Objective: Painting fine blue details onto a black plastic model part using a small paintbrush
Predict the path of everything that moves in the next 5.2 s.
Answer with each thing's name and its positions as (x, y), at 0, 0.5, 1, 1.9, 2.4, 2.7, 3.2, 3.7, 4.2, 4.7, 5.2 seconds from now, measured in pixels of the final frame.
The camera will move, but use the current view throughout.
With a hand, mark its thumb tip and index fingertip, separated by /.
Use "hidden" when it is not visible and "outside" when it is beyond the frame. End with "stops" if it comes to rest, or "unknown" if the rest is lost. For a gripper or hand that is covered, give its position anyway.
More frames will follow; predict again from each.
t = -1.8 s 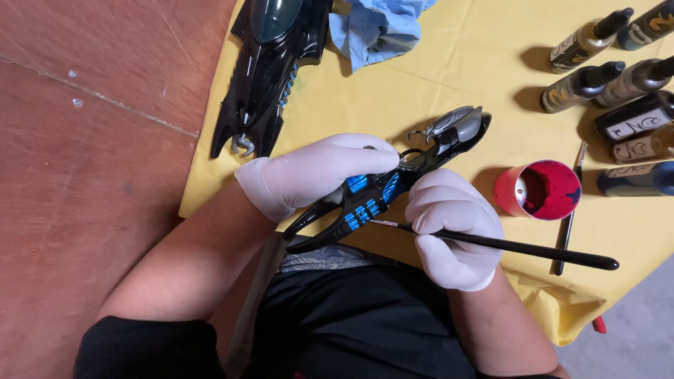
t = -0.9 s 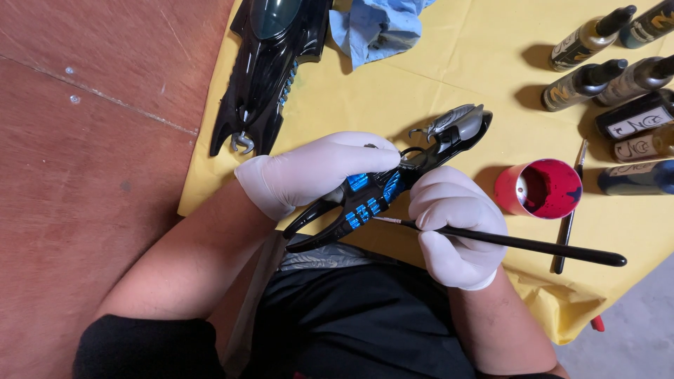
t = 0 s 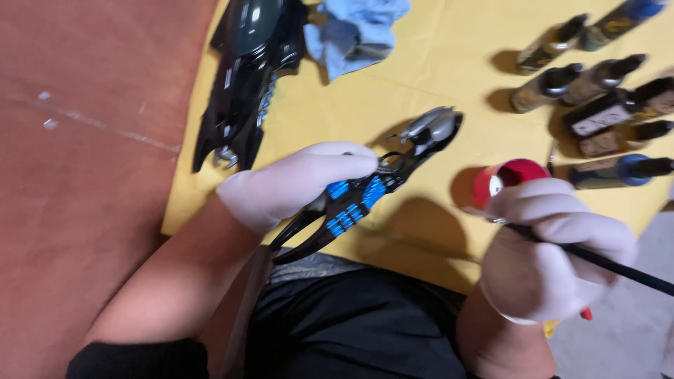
black model part with bright blue details: (373, 189) (389, 175) (390, 173) (391, 156) (341, 143) stops
fine paintbrush with long black handle: (590, 256) (589, 239) (562, 224) (513, 291) (469, 278) (475, 282) stops
left hand: (376, 164)/(385, 177) (383, 150)/(402, 156) (386, 146)/(404, 151) (379, 132)/(396, 132) (332, 154)/(332, 119) (334, 161)/(341, 132) stops
right hand: (531, 238)/(547, 235) (546, 205)/(546, 204) (527, 204)/(526, 198) (475, 274)/(485, 260) (431, 255)/(441, 234) (429, 234)/(439, 239) (423, 222)/(429, 230) (420, 223)/(425, 227) stops

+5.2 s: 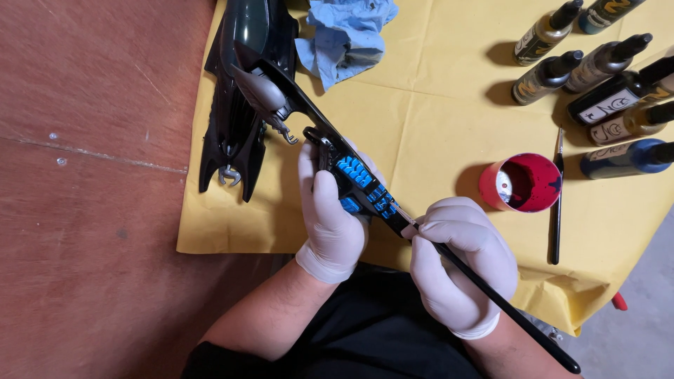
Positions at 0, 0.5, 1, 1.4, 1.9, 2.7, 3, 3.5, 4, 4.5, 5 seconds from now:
black model part with bright blue details: (336, 153) (337, 152) (358, 141) (363, 147) (364, 145) (358, 133) (357, 132) (359, 133) stops
fine paintbrush with long black handle: (485, 288) (527, 298) (657, 273) (599, 233) (586, 224) (487, 279) (476, 288) (480, 293) (479, 296) stops
left hand: (328, 170)/(336, 140) (327, 167)/(331, 136) (341, 151)/(368, 119) (349, 154)/(373, 120) (351, 152)/(375, 121) (336, 136)/(353, 113) (332, 140)/(340, 111) (337, 145)/(340, 111) stops
right hand: (420, 229)/(425, 232) (470, 257)/(495, 261) (595, 233)/(614, 230) (552, 204)/(551, 206) (547, 198)/(544, 196) (447, 253)/(447, 233) (434, 255)/(442, 245) (430, 241)/(435, 238) (427, 235)/(431, 236) stops

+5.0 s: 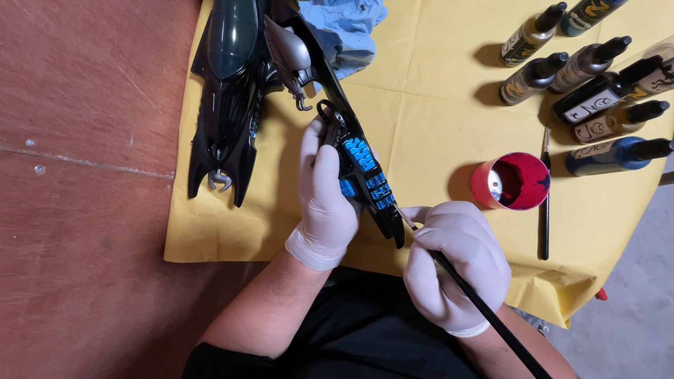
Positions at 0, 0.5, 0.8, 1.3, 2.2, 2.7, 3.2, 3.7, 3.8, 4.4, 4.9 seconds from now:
black model part with bright blue details: (352, 138) (351, 138) (350, 138) (351, 139) (373, 141) (375, 187) stops
fine paintbrush with long black handle: (474, 297) (473, 297) (473, 298) (474, 299) (588, 291) (496, 245) (484, 240) (474, 245) stops
left hand: (328, 149)/(330, 115) (327, 149)/(330, 114) (325, 149)/(335, 114) (327, 150)/(333, 115) (349, 137)/(374, 122) (371, 163)/(378, 177) (374, 163)/(382, 178) (374, 164)/(380, 178) (373, 163)/(384, 176) (373, 164)/(374, 179) (374, 163)/(383, 178)
right hand: (422, 237)/(424, 238) (421, 236)/(422, 239) (421, 238)/(422, 242) (422, 239)/(423, 241) (535, 273)/(543, 256) (434, 252)/(431, 245) (407, 241)/(408, 239) (399, 242)/(398, 242) stops

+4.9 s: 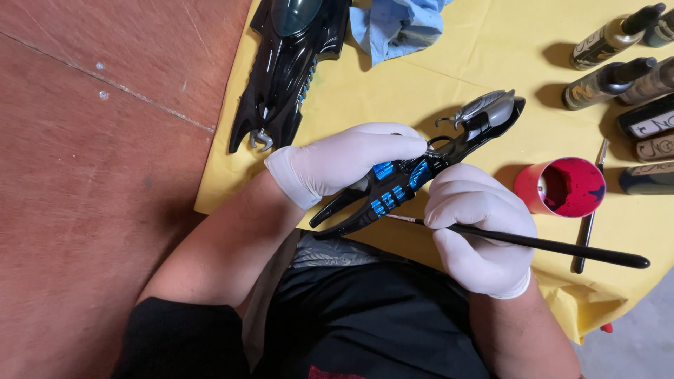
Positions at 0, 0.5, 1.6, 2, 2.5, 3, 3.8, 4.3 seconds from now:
black model part with bright blue details: (419, 171) (418, 170) (402, 154) (398, 150) (400, 149) (396, 142) (395, 136) (400, 136)
fine paintbrush with long black handle: (518, 239) (517, 238) (669, 273) outside outside outside outside outside
left hand: (423, 144)/(428, 162) (423, 145)/(421, 162) (393, 132)/(412, 126) (385, 129)/(404, 123) (389, 127)/(413, 121) (378, 123)/(404, 110) (376, 124)/(392, 99) (384, 131)/(397, 99)
right hand: (437, 226)/(435, 223) (437, 220)/(433, 222) (645, 268)/(647, 256) (661, 262)/(665, 253) outside outside outside outside

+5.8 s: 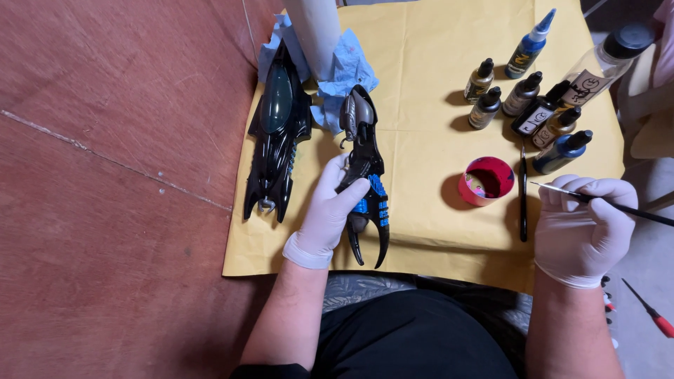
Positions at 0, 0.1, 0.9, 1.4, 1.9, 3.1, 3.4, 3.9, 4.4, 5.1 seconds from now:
black model part with bright blue details: (368, 176) (370, 175) (371, 167) (376, 170) (373, 173) (366, 169) (362, 174) (376, 179) (360, 185) (409, 212)
fine paintbrush with long black handle: (606, 203) (607, 204) (604, 220) (559, 198) (539, 193) (549, 265) (518, 270) (496, 237) (487, 213) (535, 202)
left hand: (367, 180)/(361, 154) (371, 182)/(363, 155) (348, 173)/(356, 145) (360, 174)/(376, 150) (356, 173)/(377, 155) (345, 183)/(358, 152) (338, 195)/(351, 152) (355, 209)/(359, 164) (357, 229)/(330, 168) (383, 291)/(348, 208)
right hand: (591, 207)/(588, 196) (592, 207)/(588, 196) (560, 205)/(569, 201) (519, 184)/(519, 180) (508, 180)/(506, 174) (529, 263)/(525, 244) (493, 254)/(486, 253) (447, 237)/(478, 220) (438, 210)/(463, 194) (477, 198)/(490, 194)

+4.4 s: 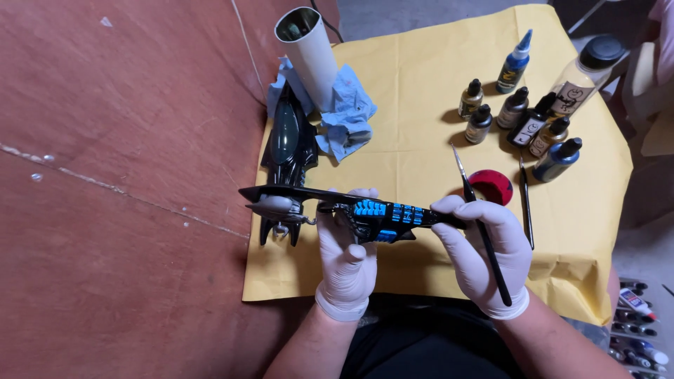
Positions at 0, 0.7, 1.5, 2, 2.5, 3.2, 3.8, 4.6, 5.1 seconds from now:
black model part with bright blue details: (360, 208) (401, 232) (386, 215) (383, 202) (392, 215) (391, 216) (400, 222) stops
fine paintbrush with long black handle: (482, 226) (512, 215) (482, 161) (486, 235) (455, 231) (437, 230) (438, 240) stops
left hand: (359, 250)/(333, 194) (387, 307)/(347, 231) (381, 246)/(380, 221) (350, 215)/(407, 210) (362, 230)/(418, 220) (364, 230)/(413, 217) (372, 237)/(424, 229) (377, 242)/(428, 257) (377, 243)/(425, 270)
right hand: (436, 226)/(457, 210) (462, 215)/(471, 210) (422, 203)/(422, 146) (446, 229)/(448, 214) (424, 219)/(430, 206) (411, 214)/(414, 203) (405, 209)/(406, 204) stops

